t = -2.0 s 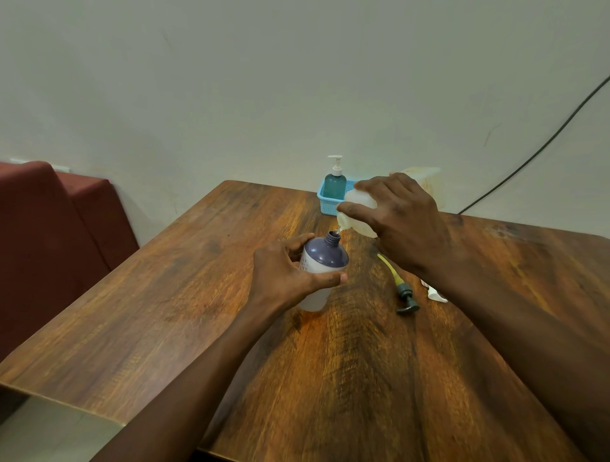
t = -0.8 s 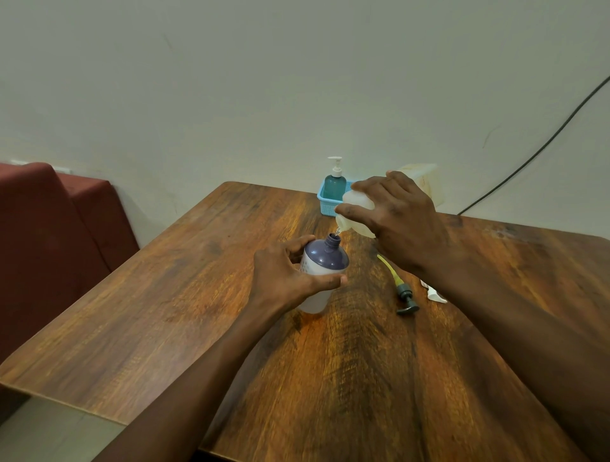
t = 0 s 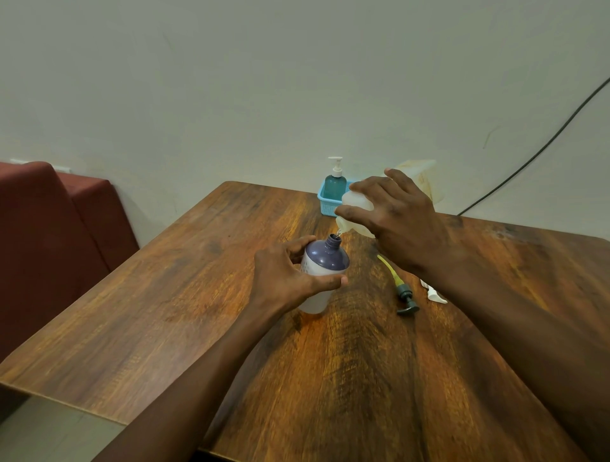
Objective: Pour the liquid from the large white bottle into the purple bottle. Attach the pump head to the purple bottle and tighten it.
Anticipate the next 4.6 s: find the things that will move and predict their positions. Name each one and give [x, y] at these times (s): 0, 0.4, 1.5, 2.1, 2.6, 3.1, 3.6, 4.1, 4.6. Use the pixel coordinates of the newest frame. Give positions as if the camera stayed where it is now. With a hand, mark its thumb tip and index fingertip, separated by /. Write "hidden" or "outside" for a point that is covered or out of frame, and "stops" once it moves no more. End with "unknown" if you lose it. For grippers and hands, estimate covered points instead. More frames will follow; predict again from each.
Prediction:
large white bottle: [389, 197] [388, 196] [385, 192] [383, 190] [383, 188] [387, 197] [394, 243] [459, 245] [484, 265]
purple and white bottle: [322, 272] [323, 273] [324, 273] [326, 273] [328, 273] [329, 274] [340, 272] [372, 267] [387, 268]
left hand: [340, 274]/[321, 236] [343, 275]/[323, 237] [343, 276]/[324, 237] [346, 275]/[326, 237] [350, 275]/[329, 238] [351, 276]/[332, 238] [363, 277]/[343, 235] [391, 273]/[376, 235] [407, 274]/[391, 234]
right hand: [370, 215]/[347, 202] [368, 216]/[345, 204] [364, 218]/[343, 208] [364, 219]/[342, 212] [363, 219]/[343, 211] [366, 222]/[342, 213] [370, 244]/[385, 201] [432, 235]/[459, 204] [455, 255]/[491, 229]

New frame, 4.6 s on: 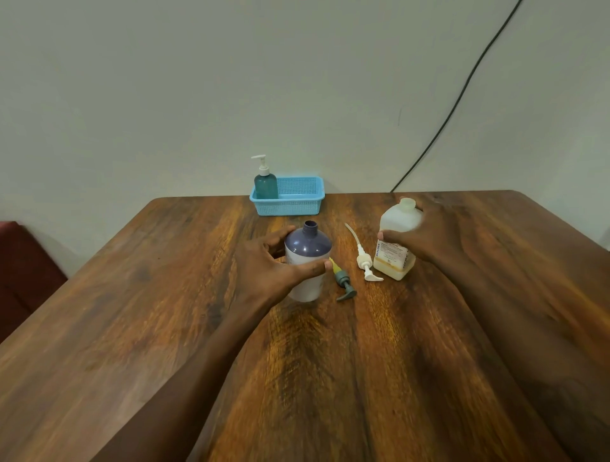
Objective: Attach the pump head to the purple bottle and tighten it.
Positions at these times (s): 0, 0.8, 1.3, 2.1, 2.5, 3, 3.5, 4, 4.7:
purple and white bottle: [308, 262] [302, 265] [279, 269] [268, 277] [266, 278] [268, 274] [270, 275] [271, 268] [281, 265]
dark pump head with yellow tube: [340, 275] [340, 275] [340, 278] [319, 166] [310, 162] [271, 220] [269, 223] [275, 218] [282, 210]
left hand: [327, 264]/[306, 227] [323, 267]/[299, 230] [297, 267]/[274, 233] [288, 276]/[262, 242] [283, 276]/[257, 240] [287, 269]/[262, 234] [290, 268]/[267, 233] [292, 262]/[270, 228] [303, 260]/[280, 223]
right hand: [378, 233]/[407, 202] [354, 223]/[368, 186] [342, 274]/[325, 268] [318, 168]/[316, 151] [310, 168]/[309, 149] [274, 215]/[266, 201] [265, 234]/[261, 206] [272, 230]/[279, 170] [260, 224]/[261, 174]

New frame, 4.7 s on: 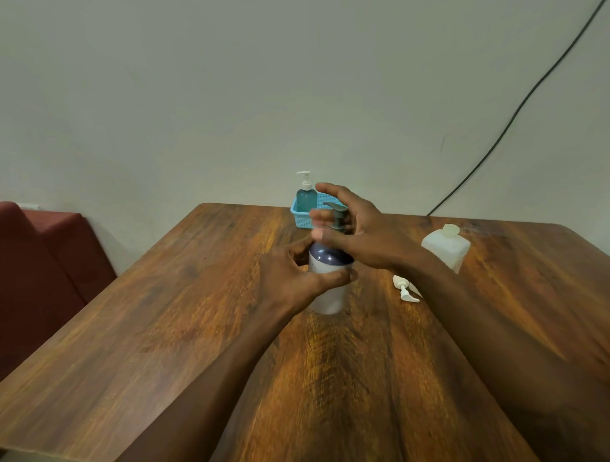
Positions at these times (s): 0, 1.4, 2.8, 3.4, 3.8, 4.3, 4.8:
purple and white bottle: [330, 274] [314, 262] [330, 189] [329, 191] [328, 201] stops
dark pump head with yellow tube: [336, 224] [318, 218] [335, 156] [332, 165] [331, 177] stops
left hand: [351, 271]/[332, 235] [335, 255]/[309, 225] [346, 183]/[331, 173] [341, 188]/[326, 186] [336, 194]/[328, 192] [340, 199]/[333, 193] [386, 216]/[375, 196]
right hand: [315, 234]/[319, 190] [315, 229]/[330, 215] [329, 162]/[335, 158] [326, 172]/[330, 169] [324, 185]/[329, 183] [331, 193]/[342, 185] [365, 196]/[372, 183]

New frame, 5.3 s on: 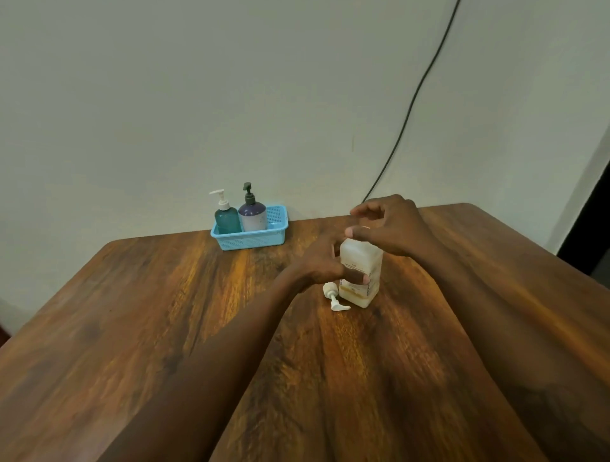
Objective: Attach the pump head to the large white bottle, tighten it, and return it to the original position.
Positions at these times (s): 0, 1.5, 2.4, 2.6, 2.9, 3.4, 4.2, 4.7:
large white bottle: [360, 270] [245, 282] [248, 298] [248, 295] [244, 296] [251, 287] [256, 289] [257, 292]
white pump head with tube: [331, 291] [299, 283] [293, 155] [281, 159] [287, 156] [255, 210] [258, 228] [262, 234]
left hand: [367, 277]/[360, 241] [254, 282]/[236, 243] [255, 293]/[237, 256] [255, 292]/[237, 253] [250, 294]/[234, 255] [259, 280]/[241, 242] [266, 277]/[249, 238] [270, 277]/[251, 245]
right hand: [347, 230]/[353, 212] [305, 288]/[293, 279] [279, 167]/[287, 147] [268, 173]/[276, 151] [272, 171]/[280, 149] [248, 229]/[242, 206] [244, 243]/[253, 223] [253, 252]/[262, 234]

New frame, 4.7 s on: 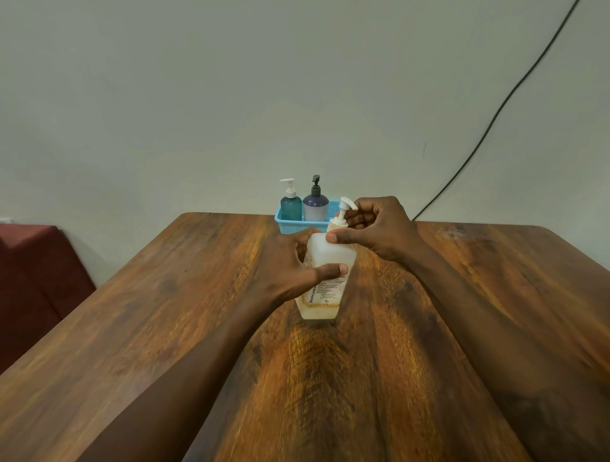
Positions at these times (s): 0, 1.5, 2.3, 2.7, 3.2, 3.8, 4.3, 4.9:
large white bottle: [326, 275] [338, 261] [347, 265] [349, 268] [368, 262] [434, 235] [471, 207] [469, 207]
white pump head with tube: [337, 222] [343, 207] [350, 206] [354, 212] [377, 208] [443, 195] [478, 174] [477, 179]
left hand: [345, 262]/[326, 231] [354, 252]/[337, 223] [365, 252]/[341, 223] [363, 256]/[346, 227] [377, 249]/[362, 219] [438, 233]/[427, 204] [474, 210]/[457, 190] [467, 209]/[458, 206]
right hand: [332, 237]/[340, 221] [344, 214]/[342, 192] [344, 215]/[350, 188] [347, 215]/[340, 186] [366, 218]/[371, 185] [420, 213]/[447, 198] [464, 190]/[484, 187] [461, 192]/[480, 192]

